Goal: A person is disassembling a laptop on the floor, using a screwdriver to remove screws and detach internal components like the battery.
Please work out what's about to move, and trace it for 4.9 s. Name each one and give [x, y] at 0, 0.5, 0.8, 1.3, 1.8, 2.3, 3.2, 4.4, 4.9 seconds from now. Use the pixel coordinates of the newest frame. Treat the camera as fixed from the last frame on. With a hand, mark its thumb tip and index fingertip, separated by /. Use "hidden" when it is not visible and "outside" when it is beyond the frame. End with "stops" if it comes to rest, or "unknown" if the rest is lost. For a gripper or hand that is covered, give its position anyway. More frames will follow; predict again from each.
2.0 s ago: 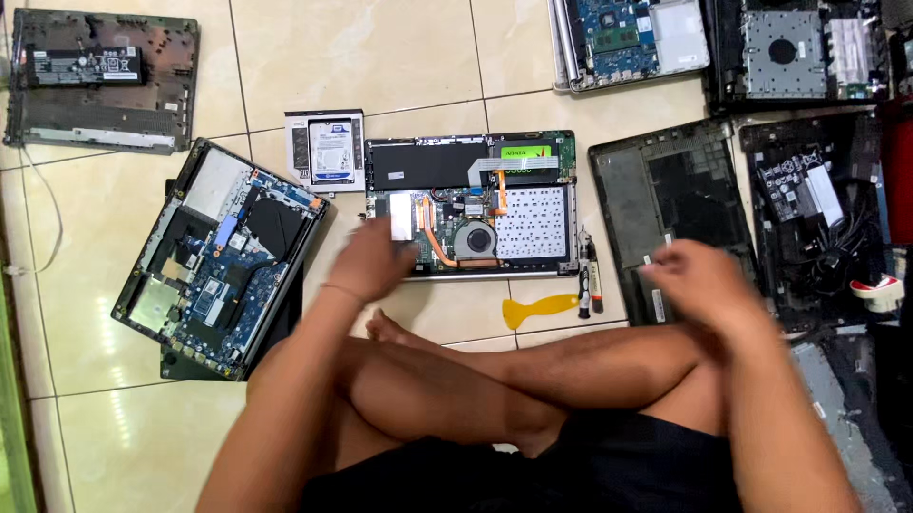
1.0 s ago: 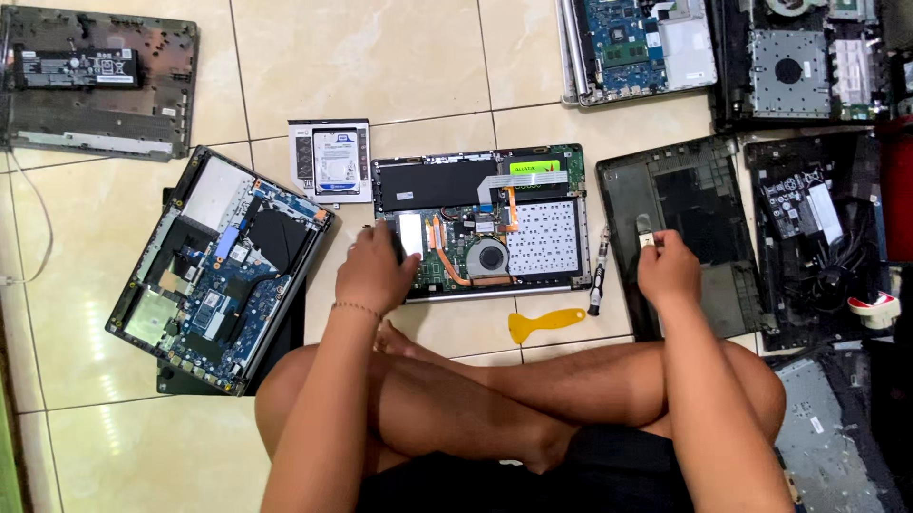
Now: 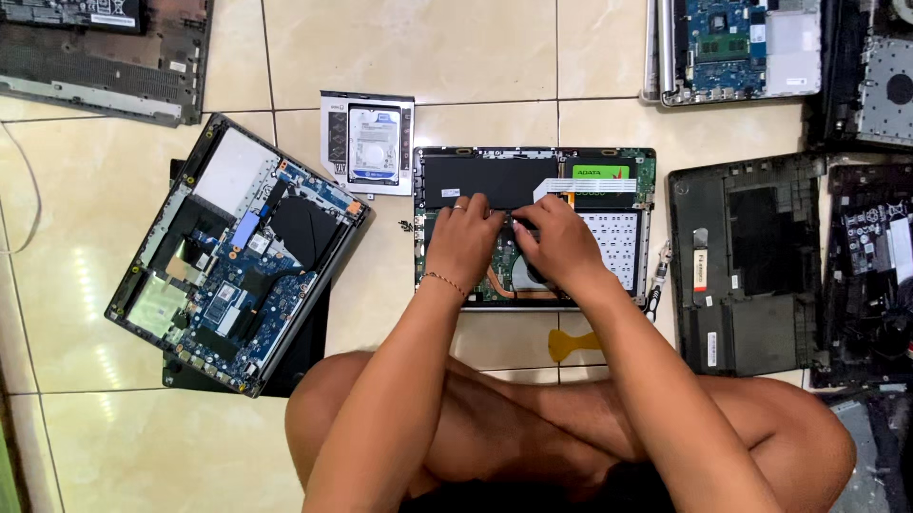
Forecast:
black and silver screwdriver: [658, 284] [658, 284] [658, 284] [658, 284] [658, 284] [658, 284] [658, 284] [644, 232] [543, 207]
left hand: [489, 230]/[496, 222] [499, 223]/[492, 225] [499, 222]/[491, 224] [499, 223]/[492, 223] [498, 205]/[491, 205] [496, 230]/[480, 220] [491, 231]/[492, 222] [498, 231]/[477, 173] [499, 235]/[480, 170]
right hand: [518, 228]/[515, 218] [518, 227]/[517, 221] [518, 228]/[517, 219] [515, 236]/[516, 218] [514, 237]/[517, 219] [542, 269]/[545, 257] [561, 225]/[553, 213] [655, 247]/[659, 226] [549, 208]/[556, 199]

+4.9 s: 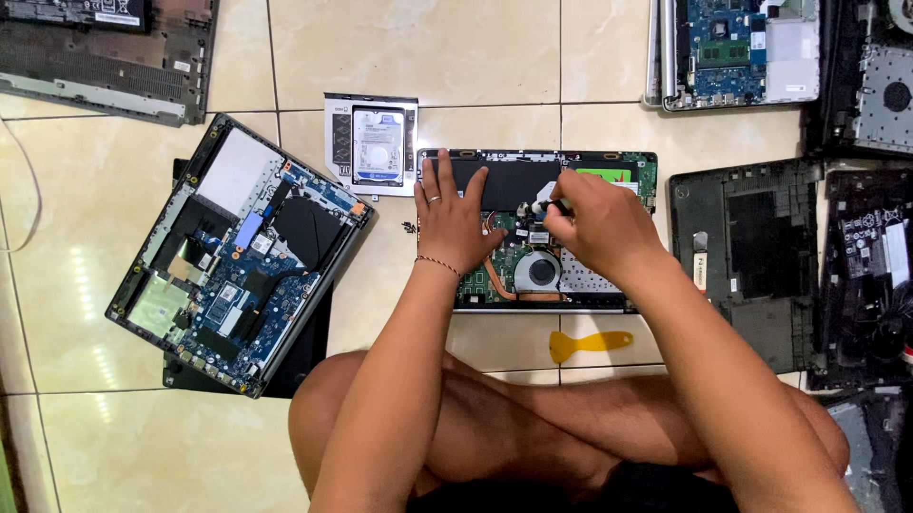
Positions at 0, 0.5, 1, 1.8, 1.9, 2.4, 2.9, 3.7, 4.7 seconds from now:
black and silver screwdriver: [546, 208] [536, 209] [530, 209] [515, 215] [519, 214] [518, 218] hidden hidden hidden
right hand: [552, 209]/[560, 200] [545, 212]/[549, 205] [544, 210]/[548, 203] [532, 214]/[522, 209] [535, 214]/[532, 196] [536, 215]/[556, 211] [526, 212]/[542, 209] [520, 211]/[538, 196] [526, 215]/[519, 182]

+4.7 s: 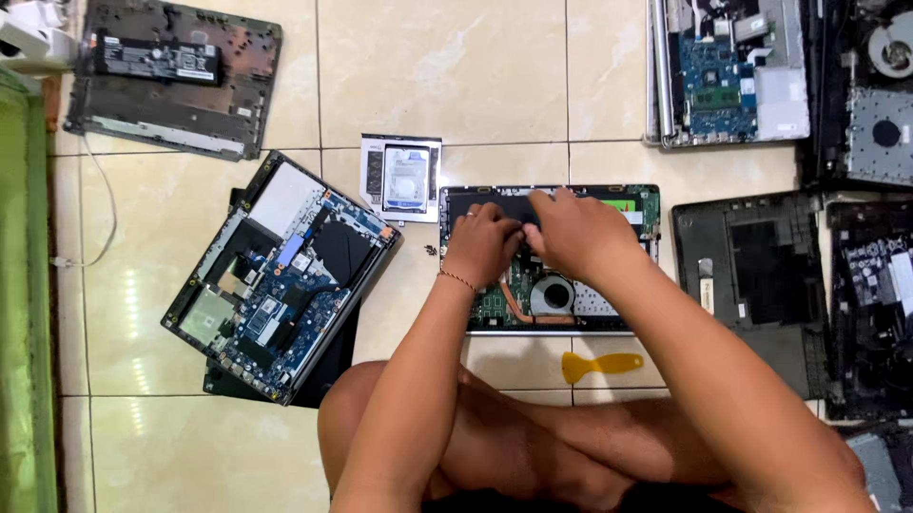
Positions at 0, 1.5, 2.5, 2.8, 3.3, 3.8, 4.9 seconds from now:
black and silver screwdriver: hidden [597, 183] [591, 169] [543, 169] [522, 161] [481, 163] [629, 233]
left hand: [516, 236]/[515, 230] [512, 230]/[508, 231] [560, 284]/[562, 274] [560, 283]/[563, 272] [550, 260]/[550, 250] [559, 266]/[549, 252] [522, 236]/[516, 225]
right hand: [539, 234]/[533, 205] [596, 190]/[604, 186] [594, 166]/[605, 161] [549, 164]/[559, 160] [528, 161]/[535, 157] [483, 163]/[490, 159] [637, 234]/[649, 226]

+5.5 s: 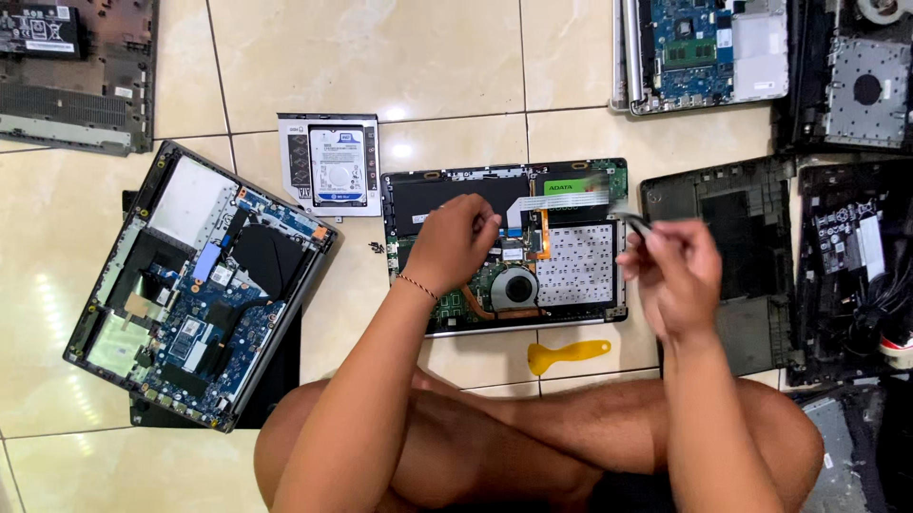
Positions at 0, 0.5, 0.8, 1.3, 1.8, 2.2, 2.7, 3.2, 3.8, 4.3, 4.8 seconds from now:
flat black laptop battery: [456, 191] [456, 191] [456, 191] [456, 191] [449, 210] [445, 211] [444, 208] [444, 206] [460, 209] stops
black and silver screwdriver: [636, 227] [633, 333] [558, 338] [496, 374] [515, 373] stops
left hand: [494, 220]/[490, 227] [545, 320]/[547, 317] [365, 257]/[363, 260] [382, 257]/[361, 259] [392, 226]/[395, 221] [398, 217]/[389, 214] [386, 216]/[393, 208] [388, 207]/[395, 202] [404, 203]/[396, 202] [410, 204]/[403, 188] [408, 200]/[403, 184]
right hand: [644, 234]/[650, 227] [605, 335]/[607, 327] [556, 351]/[562, 327] [512, 378]/[510, 361] [485, 227]/[476, 169] [491, 232]/[484, 176] [485, 233]/[475, 172] [474, 231]/[477, 171] [530, 187]/[521, 167] [547, 211]/[542, 209] [539, 214]/[544, 218]

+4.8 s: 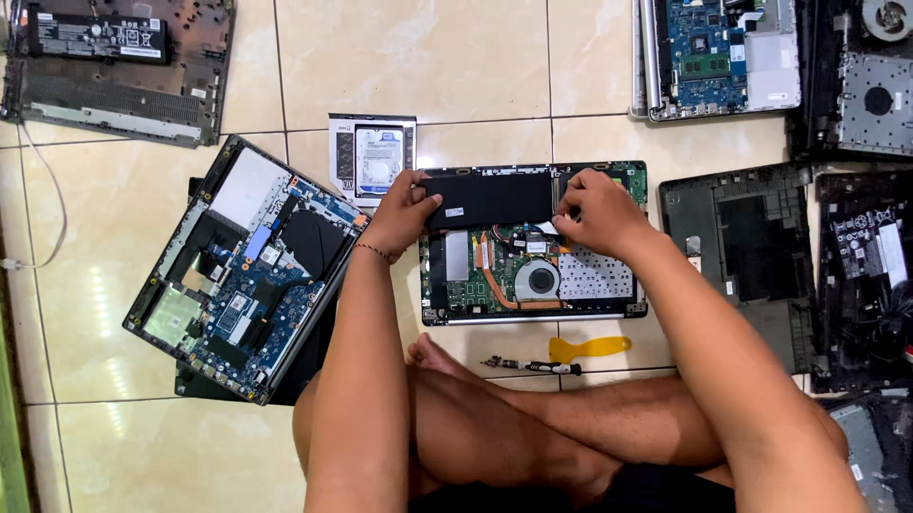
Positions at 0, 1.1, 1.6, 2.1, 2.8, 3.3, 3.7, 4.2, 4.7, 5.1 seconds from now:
left hand: [439, 195]/[435, 182] [433, 210]/[431, 191] [435, 214]/[431, 193] [434, 215]/[434, 193] [438, 210]/[440, 187] [441, 206]/[444, 184] [439, 201]/[441, 188] [446, 205]/[439, 189] [447, 205]/[441, 186] [442, 194]/[441, 187]
right hand: [560, 213]/[565, 217] [557, 216]/[560, 201] [562, 198]/[561, 201] [559, 185]/[557, 188] [559, 186]/[563, 185] [563, 178]/[562, 178] [530, 172]/[525, 165] [495, 175]/[498, 175] [485, 175]/[494, 180] [482, 169]/[497, 177]

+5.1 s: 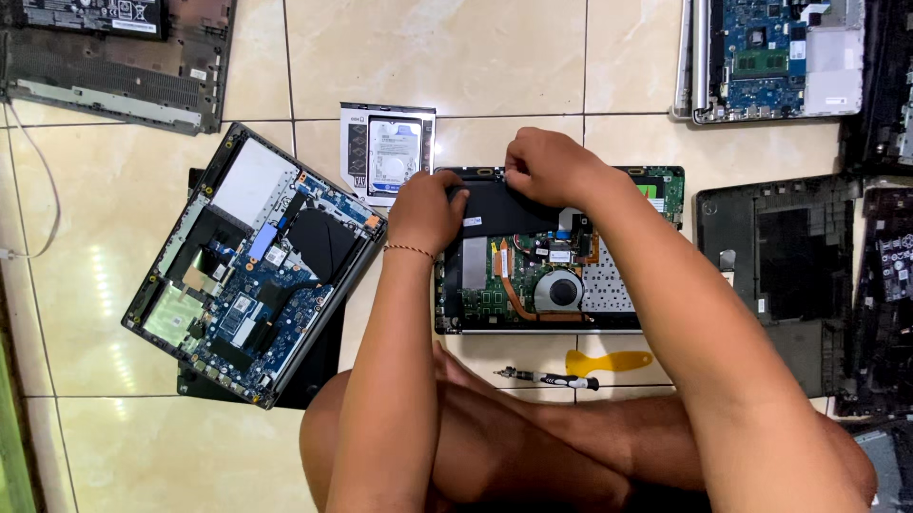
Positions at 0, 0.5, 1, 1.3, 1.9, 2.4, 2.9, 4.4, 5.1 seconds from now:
flat black laptop battery: [506, 209] [507, 219] [506, 217] [507, 215] [507, 215] [505, 214] [509, 210] [670, 232] [791, 337]
left hand: [460, 195]/[460, 186] [458, 210]/[461, 207] [460, 201]/[462, 196] [459, 204]/[461, 198] [462, 204]/[461, 197] [458, 209]/[460, 204] [472, 212]/[469, 192] [537, 214]/[539, 166] [482, 258]/[447, 228]
right hand: [505, 170]/[522, 179] [512, 179]/[530, 192] [513, 179]/[514, 183] [516, 176]/[520, 183] [519, 176]/[533, 188] [532, 168]/[537, 171] [551, 175]/[553, 181] [761, 245]/[762, 237] [821, 272]/[841, 312]

